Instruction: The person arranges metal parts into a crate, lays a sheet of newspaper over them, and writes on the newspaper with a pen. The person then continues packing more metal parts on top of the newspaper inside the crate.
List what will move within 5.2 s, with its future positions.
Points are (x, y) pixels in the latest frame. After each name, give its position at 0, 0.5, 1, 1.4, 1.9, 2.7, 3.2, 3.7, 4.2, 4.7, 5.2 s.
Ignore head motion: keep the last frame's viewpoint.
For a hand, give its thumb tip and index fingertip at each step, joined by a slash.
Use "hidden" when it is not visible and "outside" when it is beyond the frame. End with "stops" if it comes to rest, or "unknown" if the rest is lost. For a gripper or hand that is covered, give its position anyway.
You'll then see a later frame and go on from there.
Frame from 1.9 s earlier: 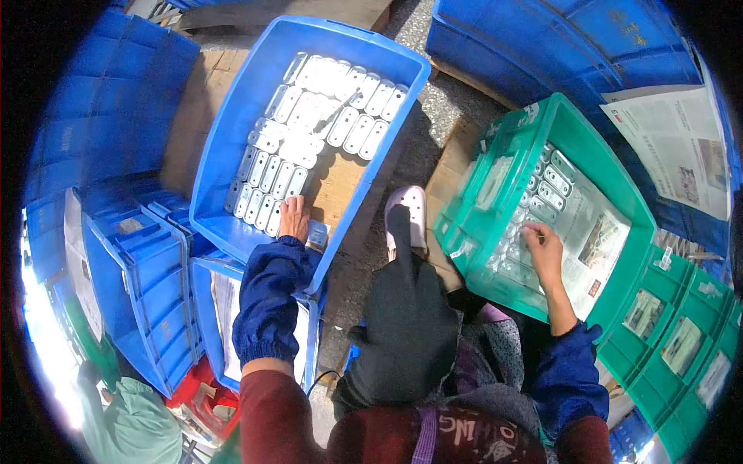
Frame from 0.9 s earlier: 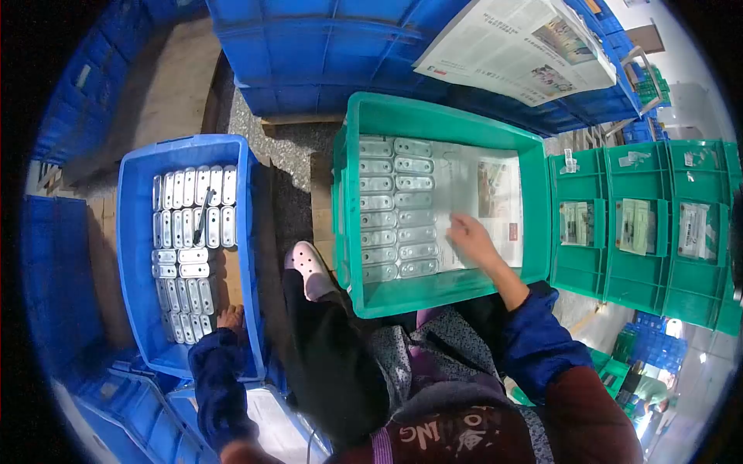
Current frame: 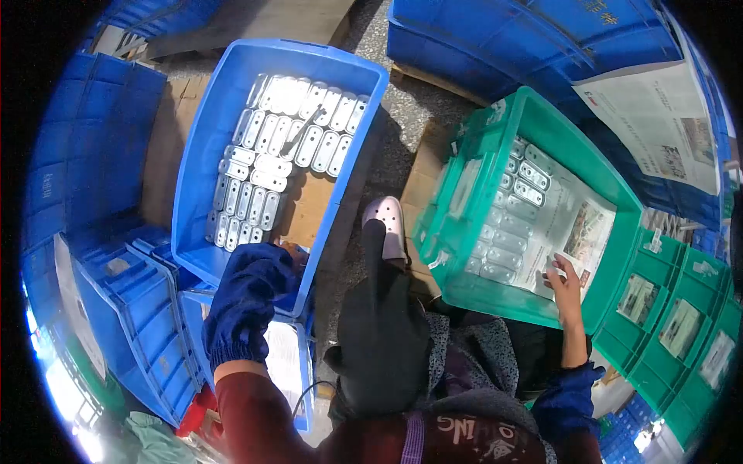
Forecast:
stack of silver metal plates: hidden (297, 273) (604, 337) (592, 280) (579, 254) (576, 255) (576, 256) (574, 257) (585, 260) (588, 273) (581, 251)
small stack of silver metal plates: hidden hidden hidden (636, 279) (531, 279) (538, 269) (545, 252) (554, 233) hidden hidden hidden
small stack of silver metal plates: hidden hidden hidden hidden hidden hidden hidden hidden hidden (593, 258) (557, 210)
left hand: (298, 278)/(295, 257) (286, 254)/(309, 231) (628, 304)/(625, 287) (612, 234)/(604, 248) (591, 200)/(592, 209) (588, 202)/(591, 209) (583, 199)/(588, 217) (580, 199)/(587, 217) (597, 209)/(598, 212) (600, 227)/(600, 239) (583, 201)/(587, 208)
right hand: (550, 271)/(555, 255) (484, 344)/(512, 281) (583, 356)/(616, 336) (623, 302)/(626, 279) (535, 291)/(536, 271) (542, 280)/(546, 263) (549, 265)/(553, 249) (558, 247)/(561, 227) (565, 237)/(577, 212) (585, 283)/(589, 252) (564, 226)/(566, 205)

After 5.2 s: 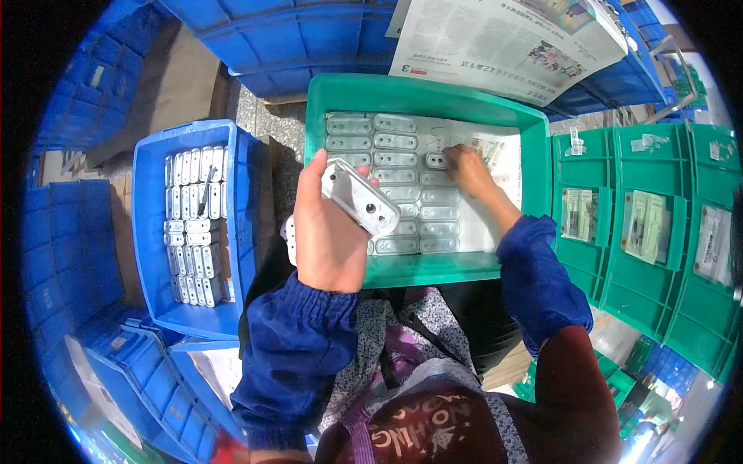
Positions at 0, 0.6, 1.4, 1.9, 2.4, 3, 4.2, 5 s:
stack of silver metal plates: (360, 198) (357, 197) (351, 196) (354, 202) (376, 204) (426, 223) (493, 203) (487, 169)
small stack of silver metal plates: (438, 161) (436, 145) (435, 128) (475, 229) (475, 238) hidden hidden hidden
left hand: (315, 156)/(351, 154) (318, 159)/(352, 158) (316, 160)/(350, 163) (313, 155)/(345, 157) (326, 152)/(351, 159) (376, 157)/(396, 164) (448, 188)/(433, 175) (443, 185)/(433, 172)
right hand: (453, 173)/(447, 152) (447, 158)/(442, 136) (443, 143)/(443, 120) (483, 240)/(478, 220) (486, 247)/(479, 229) (480, 216)/(477, 194) (492, 205)/(485, 188) (488, 178)/(482, 155)

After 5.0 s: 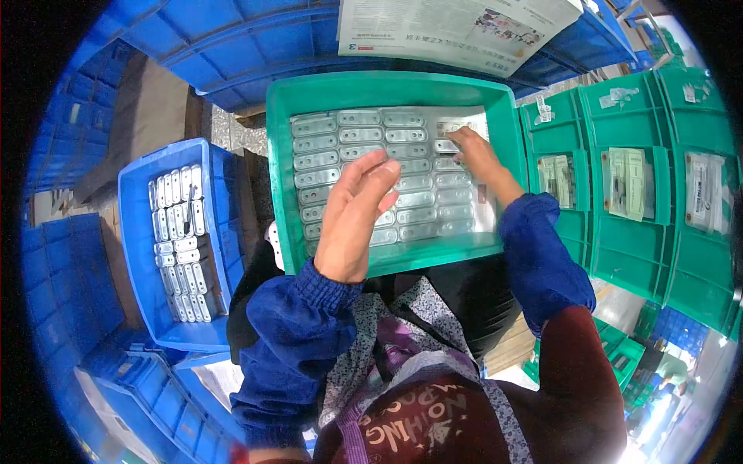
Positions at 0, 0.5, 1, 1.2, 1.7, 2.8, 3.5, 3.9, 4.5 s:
stack of silver metal plates: hidden hidden hidden hidden hidden (205, 272) (204, 273) (173, 289) (385, 194)
left hand: (389, 165)/(385, 156) (379, 166)/(378, 155) (379, 171)/(380, 158) (354, 169)/(359, 153) (177, 290)/(172, 291) (196, 282)/(202, 276) (194, 280)/(204, 278) (171, 291)/(166, 290) (351, 149)/(389, 165)
right hand: (459, 159)/(449, 136) (470, 163)/(474, 158) (470, 203)/(474, 197) (462, 211)/(479, 187) (480, 202)/(483, 184) (489, 225)/(494, 209) (483, 225)/(489, 209) (359, 234)/(357, 194) (408, 229)/(417, 188)

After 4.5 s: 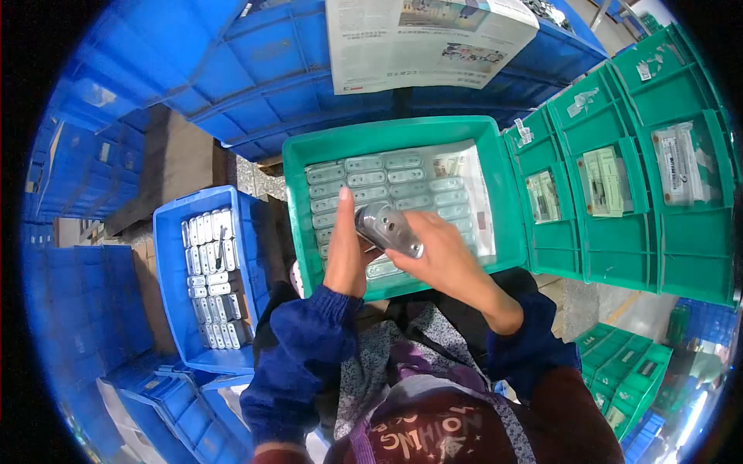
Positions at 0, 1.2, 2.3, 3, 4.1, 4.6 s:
stack of silver metal plates: (374, 225) (339, 204) (335, 210) (338, 214) stops
small stack of silver metal plates: (398, 232) (441, 165) (435, 154) (463, 157) (476, 197) (482, 229)
left hand: (343, 193)/(378, 202) (300, 179)/(328, 185) (296, 184)/(325, 191) (300, 186)/(327, 195) (294, 190)/(328, 189) (294, 191)/(324, 194)
right hand: (394, 251)/(399, 218) (454, 170)/(444, 156) (447, 161)/(442, 147) (467, 167)/(472, 164) (469, 210)/(487, 209) (475, 240)/(489, 241)

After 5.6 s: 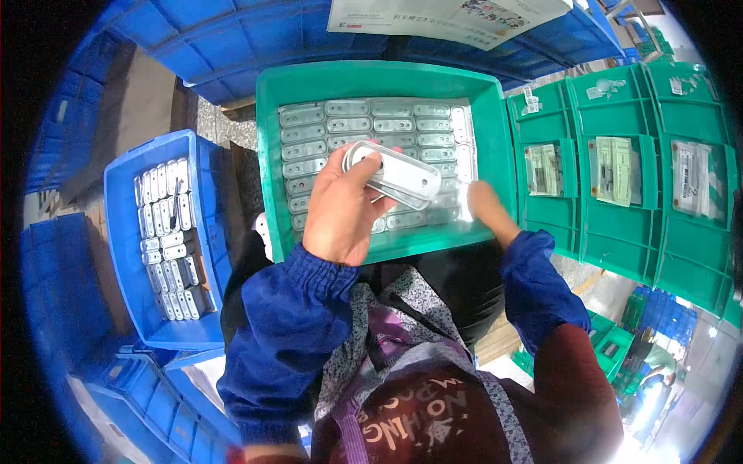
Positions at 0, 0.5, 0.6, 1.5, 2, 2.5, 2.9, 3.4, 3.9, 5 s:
stack of silver metal plates: (392, 174) (385, 178) (384, 177) (224, 143) (171, 265) (164, 278) (167, 278) (149, 287) (149, 287) hidden
newspaper sheet with colourful advert: (443, 20) (443, 20) (443, 20) (443, 20) (443, 20) (443, 20) (443, 20) (443, 20) (443, 20) outside
left hand: (374, 153)/(377, 143) (364, 158)/(368, 148) (362, 159)/(367, 148) (175, 151)/(209, 123) (154, 276)/(158, 271) (166, 277)/(168, 282) (166, 286)/(166, 290) (101, 265)/(100, 249) (255, 114)/(258, 101) outside
right hand: (472, 193)/(472, 197) (466, 180)/(467, 177) (466, 173)/(466, 166) (457, 135)/(459, 116) (398, 133)/(387, 113) (370, 126)/(337, 111) (370, 164)/(358, 150) (373, 192)/(364, 181) (372, 166)/(356, 150) (515, 7)/(548, 19)

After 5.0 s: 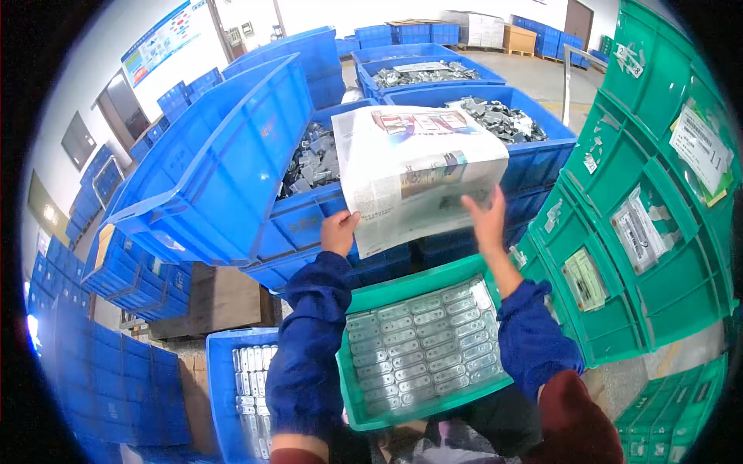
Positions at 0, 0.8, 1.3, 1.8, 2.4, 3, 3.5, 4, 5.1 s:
newspaper sheet with colourful advert: (418, 172) (438, 196) (433, 184) (418, 177) (390, 201) (300, 295) (342, 348) (319, 368) outside
newspaper sheet with text and photos: hidden hidden hidden hidden hidden (409, 158) (427, 77) (446, 122) (446, 122)
left hand: (358, 213)/(354, 211) (378, 201)/(408, 190) (365, 199)/(401, 181) (400, 211)/(412, 206) (384, 239)/(377, 249) (262, 373)/(276, 339) (246, 395)/(255, 370) (251, 397)/(262, 370) outside/(310, 454)
right hand: (463, 201)/(494, 185) (391, 244)/(416, 180) (397, 241)/(415, 183) (402, 229)/(421, 163) (424, 210)/(417, 186) (496, 43)/(502, 48) (493, 119)/(497, 114) (449, 290)/(449, 270) outside

